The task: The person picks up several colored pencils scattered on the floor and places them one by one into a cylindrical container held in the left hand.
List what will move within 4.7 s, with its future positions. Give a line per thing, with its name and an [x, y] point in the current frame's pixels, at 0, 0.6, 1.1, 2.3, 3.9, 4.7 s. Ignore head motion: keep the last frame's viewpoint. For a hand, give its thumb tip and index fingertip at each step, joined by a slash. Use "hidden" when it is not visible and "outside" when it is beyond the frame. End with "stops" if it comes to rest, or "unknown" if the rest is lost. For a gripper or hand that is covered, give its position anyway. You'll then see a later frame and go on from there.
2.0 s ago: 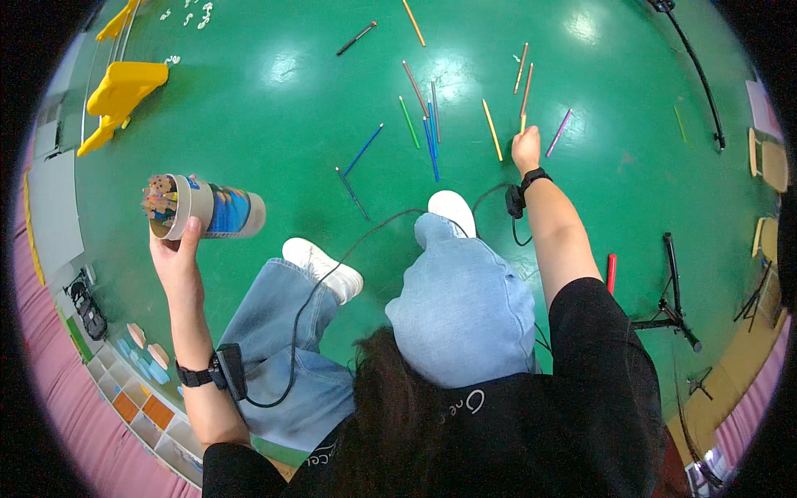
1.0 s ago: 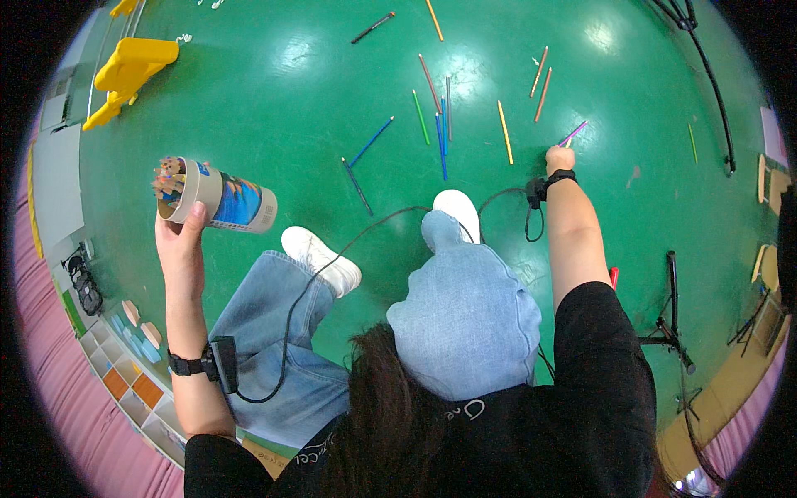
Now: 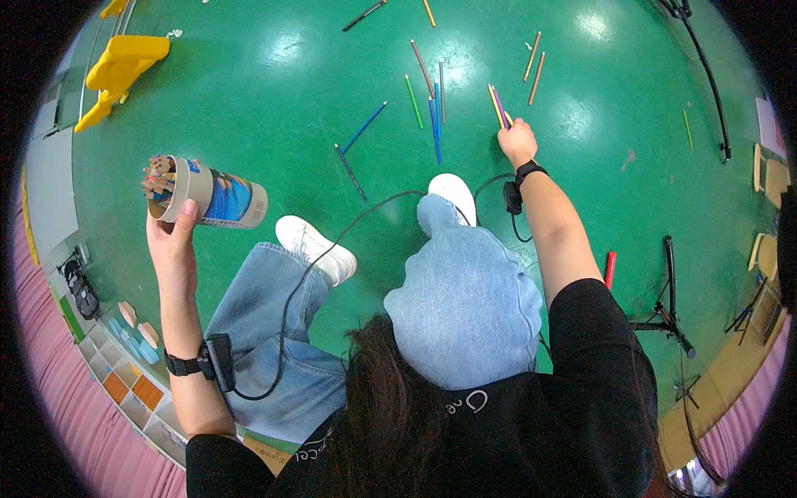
cylindrical pencil container: [207, 195] [203, 200] [201, 204] [198, 210] [220, 260] [234, 227]
pale yellow pencil: [508, 120] [491, 108] hidden hidden hidden hidden
purple pencil: [501, 107] [486, 108] [469, 107] [434, 98] hidden [102, 270]
yellow pencil: [497, 110] [484, 106] [467, 107] hidden hidden [135, 181]
bright blue pencil: [436, 132] [436, 132] [436, 132] [433, 102] hidden [99, 348]
medium blue pencil: [438, 107] [438, 107] [438, 107] [435, 93] hidden [86, 320]
gray pencil: [442, 92] [442, 92] [442, 92] [435, 86] hidden [59, 221]
left hand: [184, 201]/[174, 177] [183, 205]/[172, 179] [182, 211]/[170, 186] [181, 218]/[168, 192] [223, 268]/[197, 219] [272, 254]/[227, 217]
right hand: [507, 129]/[515, 128] [489, 122]/[500, 115] [468, 117]/[477, 116] [433, 118]/[447, 104] unknown

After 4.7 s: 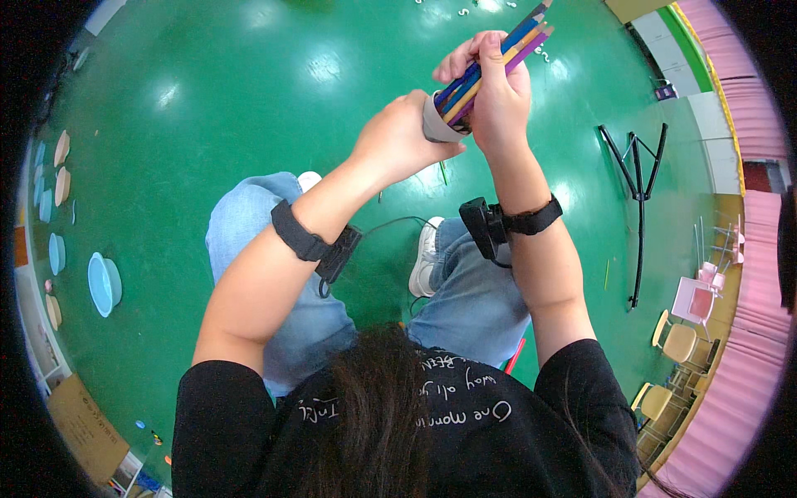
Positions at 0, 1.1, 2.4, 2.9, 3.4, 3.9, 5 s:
cylindrical pencil container: [442, 122] [432, 102] [377, 89] [374, 66] [380, 59] hidden [386, 85]
purple pencil: [504, 72] [470, 77] hidden hidden hidden hidden hidden
green pencil: [443, 172] [443, 172] [443, 172] [443, 172] [441, 168] [441, 161] [413, 160]
reddish brown pencil: [437, 152] [437, 152] [437, 152] [437, 152] [427, 161] [431, 171] [391, 174]
left hand: [457, 149]/[432, 115] [451, 127]/[416, 98] [402, 93]/[381, 64] [395, 93]/[364, 45] [398, 90]/[374, 34] unknown
right hand: [491, 34]/[471, 47] [455, 58]/[452, 33] [467, 115]/[465, 117] [440, 158]/[441, 158] [440, 167]/[443, 169] [442, 176]/[448, 175] [410, 171]/[414, 167]

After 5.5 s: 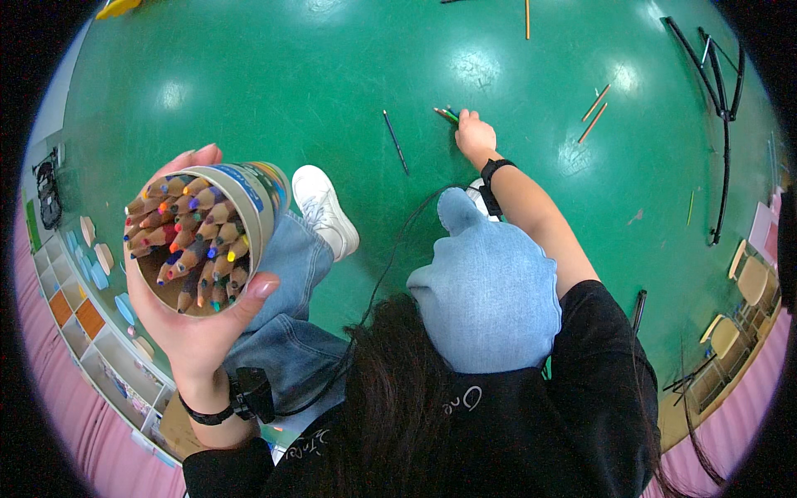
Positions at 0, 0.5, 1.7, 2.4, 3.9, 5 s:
cylindrical pencil container: [207, 232] [203, 244] [206, 229] [198, 223] [331, 228] [460, 115]
green pencil: [451, 116] [382, 151] [473, 97] hidden hidden hidden
reddish brown pencil: [445, 115] [378, 150] [461, 86] hidden hidden hidden
left hand: [279, 281]/[177, 162] [276, 285]/[176, 174] [280, 275]/[183, 181] [278, 292]/[199, 200] [404, 298]/[299, 204] [508, 120]/[463, 62]
right hand: [462, 129]/[466, 117] [407, 156]/[399, 149] [459, 91]/[471, 100] unknown

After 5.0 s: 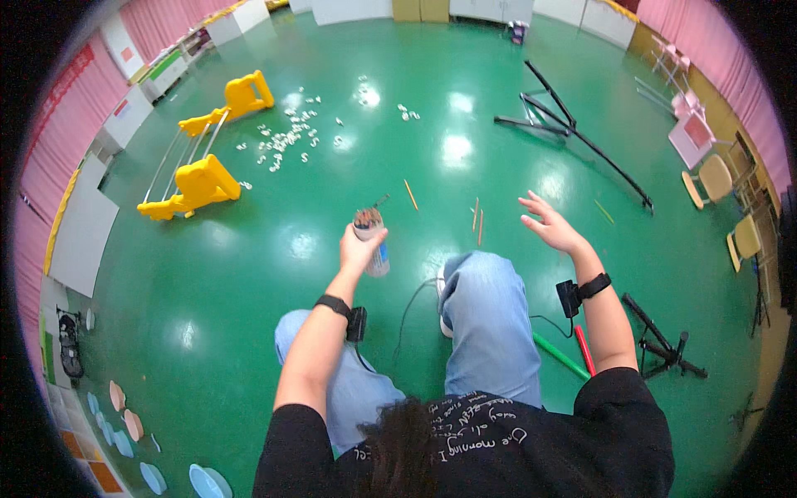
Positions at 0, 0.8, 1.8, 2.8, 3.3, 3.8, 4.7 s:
cylindrical pencil container: [371, 240] [375, 193] [311, 226] [298, 274] [296, 279] [308, 260] [386, 185]
orange-brown pencil: [481, 227] [481, 227] [477, 225] [405, 187] [375, 201] [393, 209] [371, 136]
tan pencil: [476, 214] [476, 214] [484, 208] [405, 191] [376, 205] [392, 214] [377, 137]
golden yellow pencil: [411, 194] [411, 194] [411, 194] [401, 186] [375, 201] [393, 209] [369, 133]
black pen: [381, 200] [381, 200] [381, 200] [381, 200] [381, 200] [395, 204] [370, 128]
left hand: [384, 230]/[365, 222] [386, 193]/[376, 184] [313, 218]/[303, 217] [302, 268]/[291, 268] [299, 272]/[288, 271] [311, 253]/[302, 251] [398, 179]/[387, 174]
right hand: [523, 220]/[520, 201] [482, 192]/[484, 194] [484, 215]/[490, 216] [408, 199]/[413, 198] [385, 207]/[386, 205] [399, 220]/[403, 223] [374, 127]/[373, 134]

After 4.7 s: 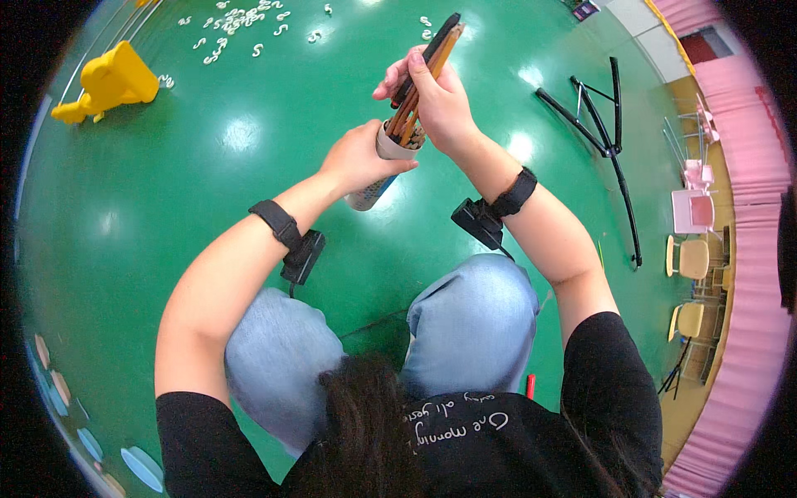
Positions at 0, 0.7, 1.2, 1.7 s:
cylindrical pencil container: [384, 164] [378, 157] [375, 152] [375, 149]
orange-brown pencil: [420, 85] [407, 84] [414, 90] [409, 100]
tan pencil: [423, 86] [417, 85] [423, 89] [410, 95]
golden yellow pencil: [431, 85] [413, 90] [420, 96] [415, 107]
black pen: [426, 60] [404, 73] [407, 81] [393, 99]
left hand: [413, 165]/[389, 140] [411, 144]/[384, 127] [408, 145]/[374, 126] [401, 152]/[368, 132]
right hand: [415, 50]/[405, 63] [397, 68]/[387, 71] [398, 81]/[395, 85] [383, 108]/[371, 100]

